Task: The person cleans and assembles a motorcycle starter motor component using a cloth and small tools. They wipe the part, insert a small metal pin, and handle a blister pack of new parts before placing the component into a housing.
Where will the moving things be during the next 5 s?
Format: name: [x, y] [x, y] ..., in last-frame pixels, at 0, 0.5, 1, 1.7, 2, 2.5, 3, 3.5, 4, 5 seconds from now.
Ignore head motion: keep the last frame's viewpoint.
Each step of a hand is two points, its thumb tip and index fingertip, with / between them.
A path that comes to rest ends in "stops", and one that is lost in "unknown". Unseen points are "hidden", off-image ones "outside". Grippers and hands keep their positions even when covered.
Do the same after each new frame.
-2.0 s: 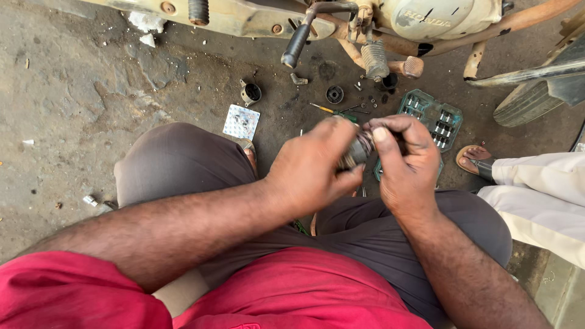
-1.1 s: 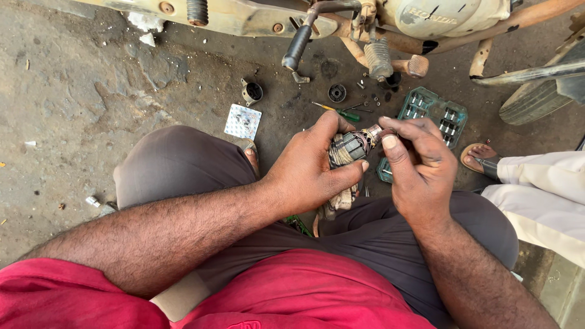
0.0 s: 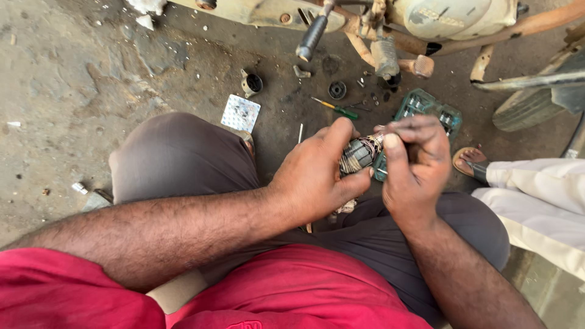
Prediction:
starter motor armature: [359, 154] [372, 166] [360, 145] [361, 148] [354, 147] [354, 150] [362, 140] [366, 144] [361, 150] [357, 144]
checked beige cloth: [345, 207] [350, 135] [343, 129] [333, 121] [333, 201] [332, 163] [331, 125] [335, 124] [335, 149] [335, 201]
small reddish sandpaper strip: hidden hidden [386, 135] [369, 132] [376, 138] [378, 149] [369, 135] [381, 136] [393, 136] [393, 135]
left hand: [368, 175]/[350, 139] [368, 189]/[361, 150] [363, 171]/[349, 127] [352, 173]/[347, 138] [359, 170]/[347, 131] [352, 174]/[341, 135] [351, 173]/[356, 148] [352, 173]/[359, 145] [357, 176]/[351, 135] [365, 166]/[357, 143]
right hand: [392, 139]/[402, 138] [387, 127]/[399, 127] [389, 143]/[396, 132] [381, 134]/[377, 131] [382, 143]/[377, 132] [381, 133]/[377, 131] [377, 132]/[377, 129] [375, 128]/[376, 127] [407, 119]/[405, 119] [396, 152]/[402, 142]

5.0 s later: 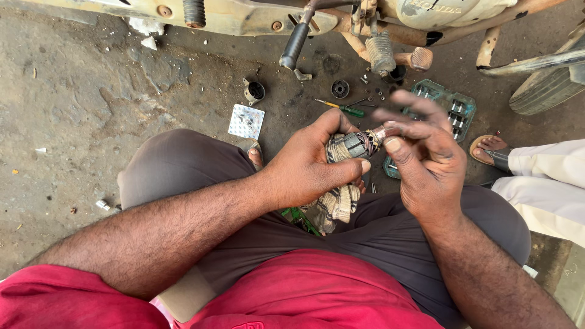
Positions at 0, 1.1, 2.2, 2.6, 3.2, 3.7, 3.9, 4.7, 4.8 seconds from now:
starter motor armature: [355, 145] [351, 149] [362, 150] [360, 155] [356, 165] [356, 161] [361, 161] [331, 153] [336, 157]
checked beige cloth: [336, 205] [340, 209] [332, 213] [340, 211] [354, 208] [343, 145] [339, 126] [320, 213] [315, 216]
small reddish sandpaper strip: [389, 133] [378, 137] [397, 139] [393, 141] [386, 144] [381, 147] [378, 136] [352, 126] [349, 122]
left hand: [364, 167]/[354, 144] [363, 166]/[351, 144] [369, 168]/[364, 150] [366, 182]/[365, 149] [365, 193]/[378, 152] [370, 184]/[363, 139] [363, 183]/[357, 138] [355, 166]/[343, 148] [348, 177]/[332, 148]
right hand: [393, 151]/[398, 140] [384, 147]/[388, 140] [398, 150]/[411, 148] [401, 163]/[415, 159] [389, 181]/[407, 174] [385, 156]/[382, 141] [379, 147]/[378, 138] [357, 135]/[354, 136] [350, 131]/[351, 136]

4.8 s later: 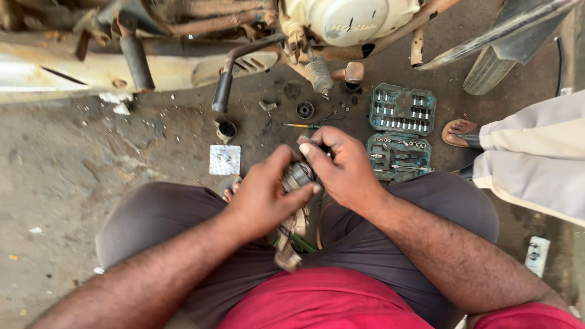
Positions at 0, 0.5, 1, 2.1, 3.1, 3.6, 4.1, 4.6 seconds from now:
starter motor armature: [299, 175] [304, 166] [315, 126] [304, 168] [308, 167] [306, 166] [314, 173] [310, 165]
checked beige cloth: [292, 235] [303, 220] hidden [298, 218] [284, 232] [284, 243] stops
small reddish sandpaper strip: [303, 141] [326, 151] hidden [313, 141] [320, 147] [319, 146] [333, 169] [321, 133]
left hand: [313, 191]/[294, 168] [315, 178]/[311, 164] [327, 127]/[326, 123] [317, 186]/[298, 152] [324, 190]/[319, 162] [318, 191]/[311, 161] [319, 202]/[327, 180] [318, 184]/[301, 150]
right hand: [306, 149]/[310, 153] [333, 161]/[316, 143] [311, 114]/[301, 109] [318, 150]/[314, 149] [327, 154]/[321, 152] [326, 153]/[320, 150] [335, 167]/[321, 154] [323, 140]/[318, 144]

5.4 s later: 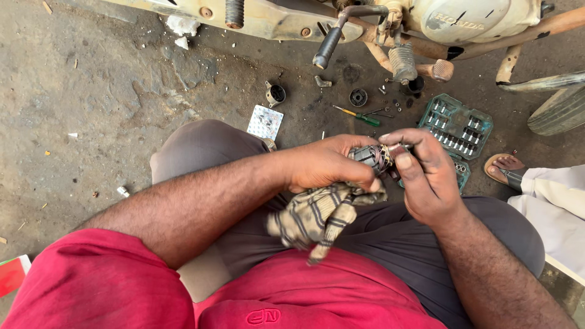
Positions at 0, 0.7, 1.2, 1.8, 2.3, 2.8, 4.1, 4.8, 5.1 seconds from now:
checked beige cloth: [315, 216] [325, 214] [319, 211] [321, 209] [328, 209] hidden [284, 159] [310, 198] [322, 215]
small reddish sandpaper strip: [398, 154] [398, 137] [402, 155] [404, 153] [406, 164] [395, 145] [395, 135] [391, 135] [388, 134]
left hand: [376, 184]/[385, 165] [372, 181]/[369, 148] [375, 186]/[384, 163] [374, 187]/[385, 165] [381, 189]/[388, 163] [367, 177]/[368, 142] [364, 171]/[356, 136] [363, 182]/[356, 154] [365, 184]/[359, 155]
right hand: [403, 153]/[392, 142] [403, 146]/[397, 141] [404, 156]/[395, 144] [408, 159]/[398, 136] [406, 167]/[400, 144] [396, 147]/[392, 136] [394, 144]/[391, 134] stops

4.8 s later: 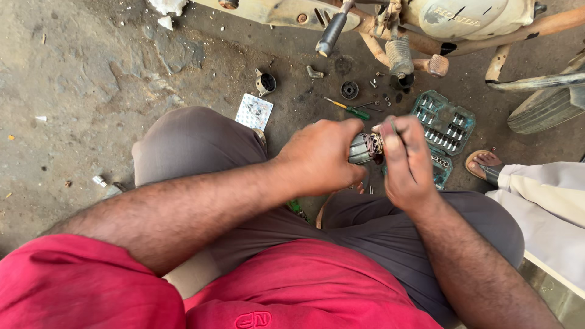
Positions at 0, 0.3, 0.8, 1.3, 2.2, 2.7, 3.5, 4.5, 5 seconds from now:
starter motor armature: [365, 148] [366, 150] [366, 141] [367, 148] [359, 151] [369, 142] [366, 156] [376, 142] [372, 138]
checked beige cloth: [305, 192] [316, 209] [312, 199] [321, 206] [314, 208] hidden hidden [275, 141] [271, 148]
small reddish sandpaper strip: [388, 129] [384, 128] [389, 132] [392, 137] [384, 148] [397, 135] [392, 162] [398, 126] [403, 137]
left hand: [358, 176]/[352, 147] [361, 178]/[354, 149] [365, 165]/[353, 134] [369, 174]/[371, 147] [362, 181]/[367, 159] [365, 167]/[365, 136] [365, 182]/[365, 142] [350, 150]/[354, 129] [353, 158]/[348, 124]
right hand: [389, 136]/[382, 133] [387, 139]/[385, 138] [390, 140]/[385, 131] [392, 140]/[388, 132] [388, 150]/[380, 137] [395, 134]/[390, 128] [391, 166]/[388, 141] [396, 132]/[380, 127] [403, 145]/[398, 114]

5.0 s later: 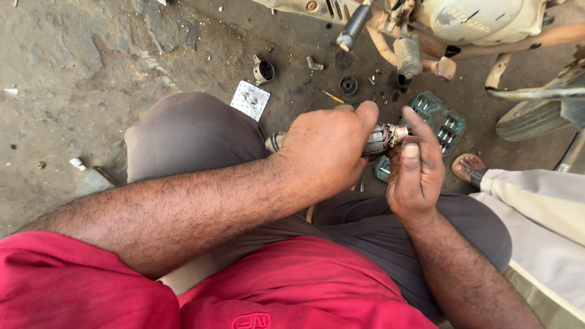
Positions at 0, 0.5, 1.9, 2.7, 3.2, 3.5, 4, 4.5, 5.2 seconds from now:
starter motor armature: [380, 139] [376, 135] [371, 142] [370, 132] [371, 145] [372, 147] [367, 122] [367, 138] [370, 145]
checked beige cloth: [275, 143] hidden [309, 200] [313, 192] [313, 201] [323, 204] [326, 186] [320, 194] hidden
small reddish sandpaper strip: [410, 140] [423, 141] [399, 132] [415, 134] [402, 130] [407, 139] [422, 126] [432, 141] [401, 133]
left hand: [359, 158]/[358, 123] [361, 157]/[352, 126] [364, 169]/[351, 146] [366, 162]/[360, 138] [367, 176]/[357, 153] [373, 175]/[368, 159] [368, 158]/[369, 136] [367, 172]/[370, 151] [367, 178]/[356, 144]
right hand: [410, 148]/[407, 116] [427, 143]/[425, 133] [400, 135]/[408, 136] [415, 141]/[421, 133] [403, 142]/[415, 139] [407, 142]/[417, 146] [416, 138]/[426, 138] [425, 160]/[442, 149] [401, 144]/[394, 129]

